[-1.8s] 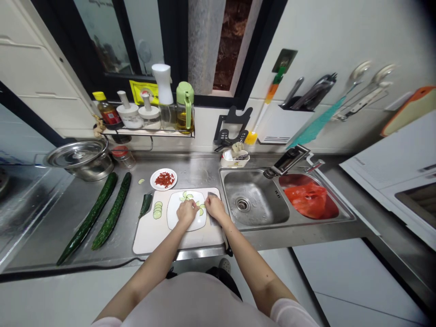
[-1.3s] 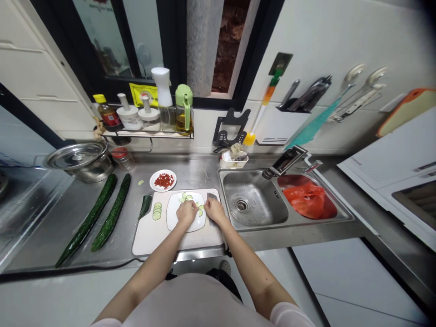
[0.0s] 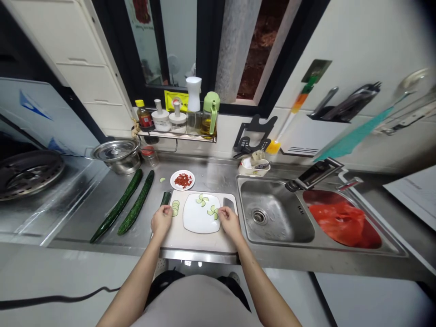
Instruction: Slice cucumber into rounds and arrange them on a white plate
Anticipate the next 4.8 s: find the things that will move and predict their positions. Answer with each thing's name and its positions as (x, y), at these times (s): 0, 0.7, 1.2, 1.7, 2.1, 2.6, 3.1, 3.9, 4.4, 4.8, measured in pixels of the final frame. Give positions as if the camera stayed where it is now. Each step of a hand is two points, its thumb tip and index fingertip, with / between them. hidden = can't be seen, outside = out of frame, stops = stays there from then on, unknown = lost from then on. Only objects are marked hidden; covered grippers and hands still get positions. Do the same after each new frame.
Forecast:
thin cucumber slice: (174, 213) (175, 212) (183, 207) (196, 208) (199, 206) (201, 207) (201, 210) (202, 215) (200, 219) (199, 222)
left hand: (171, 209)/(170, 208) (172, 213)/(171, 212) (181, 205)/(180, 205) (194, 205)/(192, 205) (200, 205)/(197, 198) (202, 206)/(197, 195) (202, 206)/(197, 195) (202, 210)/(199, 203) (198, 220)/(197, 215) (195, 222)/(198, 216)
right hand: (220, 212)/(219, 212) (219, 217)/(218, 218) (208, 211)/(208, 211) (201, 207)/(200, 209) (204, 208)/(201, 208) (203, 208)/(203, 211) (203, 208)/(203, 211) (203, 212)/(203, 214) (204, 223)/(202, 225) (204, 224)/(202, 225)

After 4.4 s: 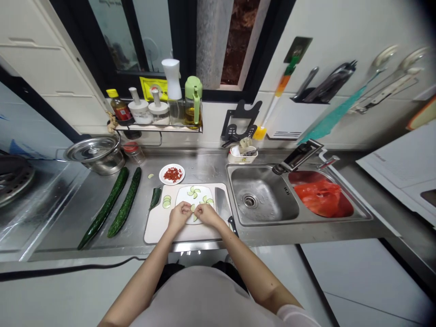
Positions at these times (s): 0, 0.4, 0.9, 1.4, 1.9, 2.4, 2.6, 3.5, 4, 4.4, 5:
thin cucumber slice: (166, 203) (166, 203) (166, 203) (166, 203) (166, 203) (166, 203) (166, 203) (166, 203) (164, 202) (180, 204) (189, 202)
left hand: (191, 211)/(190, 207) (189, 214)/(191, 208) (189, 213)/(191, 212) (190, 213)/(190, 212) (190, 213)/(190, 212) (190, 213)/(190, 212) (190, 213)/(191, 212) (166, 206)/(163, 203) (165, 205)/(164, 204) (180, 202)/(178, 199) (186, 196)/(190, 198)
right hand: (198, 214)/(196, 216) (198, 215)/(195, 217) (197, 214)/(195, 216) (196, 216)/(195, 218) (195, 217)/(195, 218) (195, 219)/(194, 217) (195, 219)/(193, 216) (198, 214)/(197, 215) (199, 215)/(196, 215) (194, 204)/(191, 200) (194, 198)/(191, 200)

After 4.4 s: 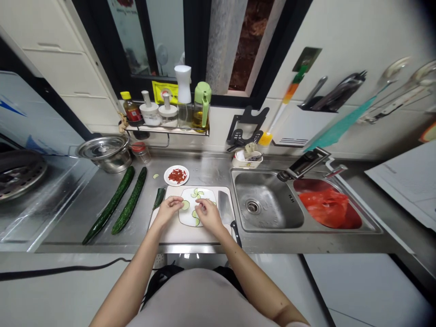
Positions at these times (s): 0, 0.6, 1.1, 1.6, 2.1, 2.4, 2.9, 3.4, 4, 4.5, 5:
thin cucumber slice: (185, 205) (194, 204) (194, 203) (194, 203) (193, 204) (194, 211) (196, 214) stops
left hand: (184, 203)/(182, 201) (191, 197)/(194, 200) (194, 203)/(192, 192) (195, 203)/(192, 191) (193, 206)/(191, 201) (192, 212)/(191, 210) (192, 218)/(193, 217) stops
right hand: (198, 206)/(195, 202) (198, 200)/(196, 202) (197, 202)/(196, 204) (197, 203)/(196, 205) (197, 204)/(195, 205) (199, 208)/(196, 209) (200, 213)/(198, 214) (200, 212)/(199, 215) (200, 213)/(199, 214) (203, 213)/(202, 215) (203, 213)/(202, 215)

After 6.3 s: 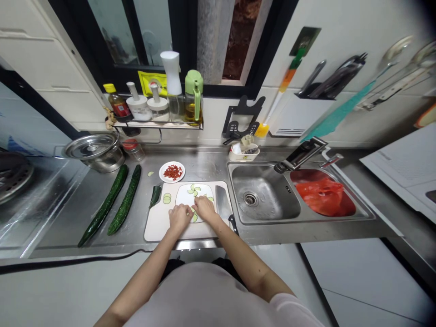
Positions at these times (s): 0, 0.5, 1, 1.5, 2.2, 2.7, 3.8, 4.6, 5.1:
thin cucumber slice: (167, 199) (167, 199) (167, 199) (167, 199) (167, 199) (167, 199) (170, 197) (187, 197) (188, 197)
left hand: (191, 211)/(189, 215) (191, 211)/(190, 214) (191, 212)/(190, 215) (191, 212)/(191, 212) (190, 213)/(190, 212) (172, 204)/(172, 203) (172, 196)/(168, 196) (187, 197)/(185, 195) (184, 193)/(183, 196)
right hand: (194, 205)/(196, 204) (202, 204)/(203, 206) (197, 210)/(198, 210) (199, 208)/(199, 209) (202, 212)/(201, 213) (206, 209)/(204, 209) (207, 207)/(204, 209) (190, 196)/(188, 195) (192, 195)/(191, 196)

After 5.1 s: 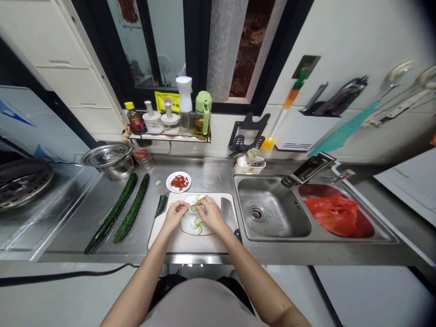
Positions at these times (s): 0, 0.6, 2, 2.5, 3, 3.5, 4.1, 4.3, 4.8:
right hand: (198, 206)/(196, 207) (199, 207)/(193, 205) (192, 207)/(191, 208) (190, 208)/(188, 209) (190, 210)/(189, 212) (192, 211)/(191, 212) (190, 215)/(189, 213) stops

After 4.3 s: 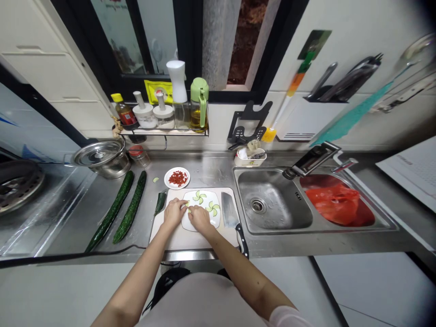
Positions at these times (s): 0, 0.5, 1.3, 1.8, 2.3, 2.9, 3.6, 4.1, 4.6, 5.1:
thin cucumber slice: hidden hidden hidden hidden (173, 204) (173, 202) (192, 202) stops
left hand: (186, 206)/(187, 202) (186, 207)/(187, 201) (186, 207)/(188, 202) (184, 206)/(187, 201) (173, 207)/(168, 203) (171, 203)/(170, 199) (191, 202)/(187, 195) (187, 196)/(191, 195) (192, 202)/(188, 190) (192, 202)/(186, 188)
right hand: (191, 212)/(189, 210) (190, 213)/(190, 211) (190, 212)/(190, 211) (202, 212)/(200, 209) (223, 214)/(220, 213) (220, 215)/(217, 214) (196, 202)/(193, 196) (199, 202)/(194, 200) (197, 205)/(193, 203) (195, 205)/(193, 207)

